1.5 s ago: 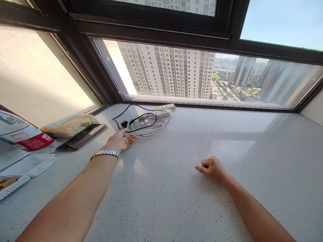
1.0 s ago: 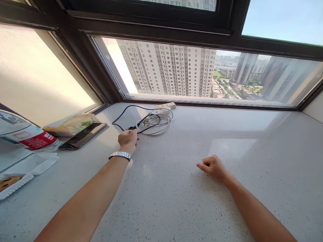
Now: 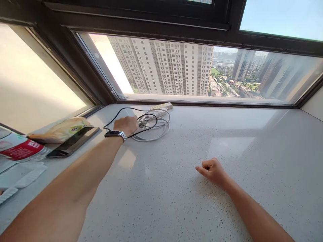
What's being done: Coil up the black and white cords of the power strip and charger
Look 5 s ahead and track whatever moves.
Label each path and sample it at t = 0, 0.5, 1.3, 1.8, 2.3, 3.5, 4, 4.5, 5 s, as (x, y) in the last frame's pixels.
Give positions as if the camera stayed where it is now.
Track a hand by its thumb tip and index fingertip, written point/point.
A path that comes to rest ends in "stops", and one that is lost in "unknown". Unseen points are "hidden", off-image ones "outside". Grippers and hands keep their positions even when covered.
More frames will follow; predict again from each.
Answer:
yellowed power strip with black cord: (161, 107) (161, 107) (162, 107) (163, 107) (162, 107) (188, 115) (205, 120) (214, 124) (208, 121)
white power strip with grey-white cord: (153, 120) (154, 119) (155, 121) (155, 121) (155, 121) (155, 121) (155, 121) (152, 121) (134, 119)
left hand: (139, 125)/(136, 125) (147, 114)/(148, 111) (145, 125)/(141, 126) (143, 109)/(141, 107) (146, 135)/(140, 133) (316, 116)/(276, 143) (243, 147)/(239, 158) (178, 130)/(178, 126) (171, 129)/(170, 124)

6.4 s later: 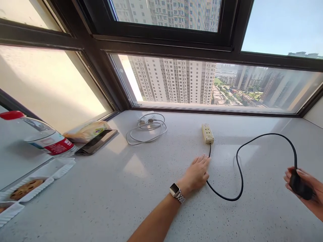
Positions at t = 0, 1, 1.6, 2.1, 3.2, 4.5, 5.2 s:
yellowed power strip with black cord: (207, 134) (213, 139) (281, 151) (281, 150) (284, 154) (285, 155) (278, 158)
left hand: (206, 173)/(211, 159) (187, 151)/(187, 161) (198, 204)/(208, 168) (208, 183)/(212, 174) (174, 143)/(175, 149) (147, 143)/(144, 151) (199, 156)/(198, 166)
right hand: (297, 169)/(289, 173) (204, 141)/(203, 143) (211, 160)/(213, 146) (212, 178)/(203, 167) (223, 159)/(233, 167) (234, 180)/(244, 189) (202, 180)/(206, 185)

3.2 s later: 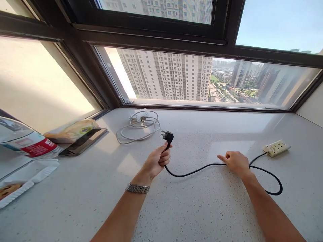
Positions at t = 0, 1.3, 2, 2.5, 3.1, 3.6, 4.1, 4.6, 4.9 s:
yellowed power strip with black cord: (276, 148) (277, 149) (270, 152) (258, 156) (246, 167) (214, 187) (201, 198) (189, 212) (189, 200)
left hand: (167, 141)/(168, 147) (137, 142)/(135, 151) (192, 153)/(192, 164) (167, 141)/(166, 152) (141, 138)/(143, 154) (199, 163)/(193, 173) (195, 164)/(196, 160) (197, 180)/(208, 182) (193, 160)/(201, 167)
right hand: (218, 155)/(228, 163) (228, 176)/(238, 184) (195, 177)/(200, 182) (210, 167)/(213, 163) (227, 156)/(234, 156) (214, 164)/(210, 159) (200, 183)/(197, 158) (214, 169)/(210, 148) (215, 154)/(208, 155)

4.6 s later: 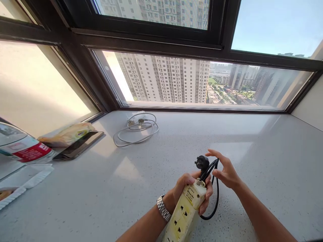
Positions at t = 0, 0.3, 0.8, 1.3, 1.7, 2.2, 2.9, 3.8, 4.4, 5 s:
yellowed power strip with black cord: (186, 211) (186, 201) (197, 194) (225, 180) (264, 159) (266, 159) hidden (294, 149) stops
white power strip with grey-white cord: (137, 123) (137, 123) (137, 123) (137, 123) (137, 123) (137, 123) (137, 123) (139, 124) (138, 124) (145, 124)
left hand: (195, 181)/(206, 183) (192, 162)/(199, 168) (192, 159)/(192, 161) (201, 160)/(200, 158) (202, 164)/(201, 164) (201, 164)/(201, 165) (149, 142)/(142, 135) (176, 144)/(175, 147) (201, 170)/(204, 170) (161, 133)/(174, 143)
right hand: (212, 170)/(208, 150) (213, 156)/(206, 157) (199, 173)/(199, 160) (222, 169)/(214, 154) (262, 151)/(251, 143) (242, 163)/(238, 153) unknown

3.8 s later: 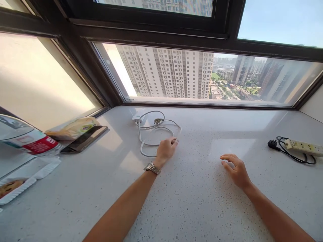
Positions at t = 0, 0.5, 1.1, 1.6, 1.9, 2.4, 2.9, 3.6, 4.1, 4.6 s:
white power strip with grey-white cord: (141, 119) (138, 118) hidden (138, 117) (141, 116) (143, 115) (140, 117) (148, 116) (148, 140) (139, 117)
left hand: (178, 140)/(178, 143) (203, 166)/(206, 166) (162, 128)/(175, 139) unknown
right hand: (222, 161)/(219, 161) (225, 146)/(219, 149) (187, 174)/(185, 179) (217, 159)/(222, 164) (215, 154)/(216, 157) (210, 161)/(207, 159) (211, 152)/(214, 151) (182, 165)/(180, 166) outside/(153, 201) (208, 138)/(206, 139)

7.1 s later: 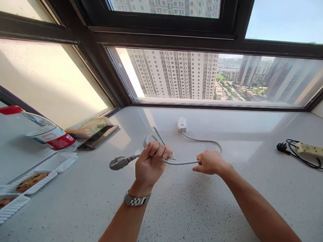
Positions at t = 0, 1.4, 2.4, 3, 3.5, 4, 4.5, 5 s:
white power strip with grey-white cord: (182, 124) (208, 136) (211, 152) (212, 183) (219, 189) (216, 186) (214, 188) (218, 180)
left hand: (151, 142)/(148, 158) (166, 154)/(159, 170) (163, 147)/(164, 157) (154, 142)/(153, 158) (158, 151)/(160, 169) (168, 138)/(165, 157) (170, 139)/(170, 156) (176, 140)/(172, 158)
right hand: (194, 170)/(203, 168) (193, 136)/(195, 146) (193, 148)/(195, 143) (183, 172)/(192, 162) (192, 141)/(189, 148) (198, 137)/(195, 141) (188, 148)/(192, 159) (177, 167)/(182, 171)

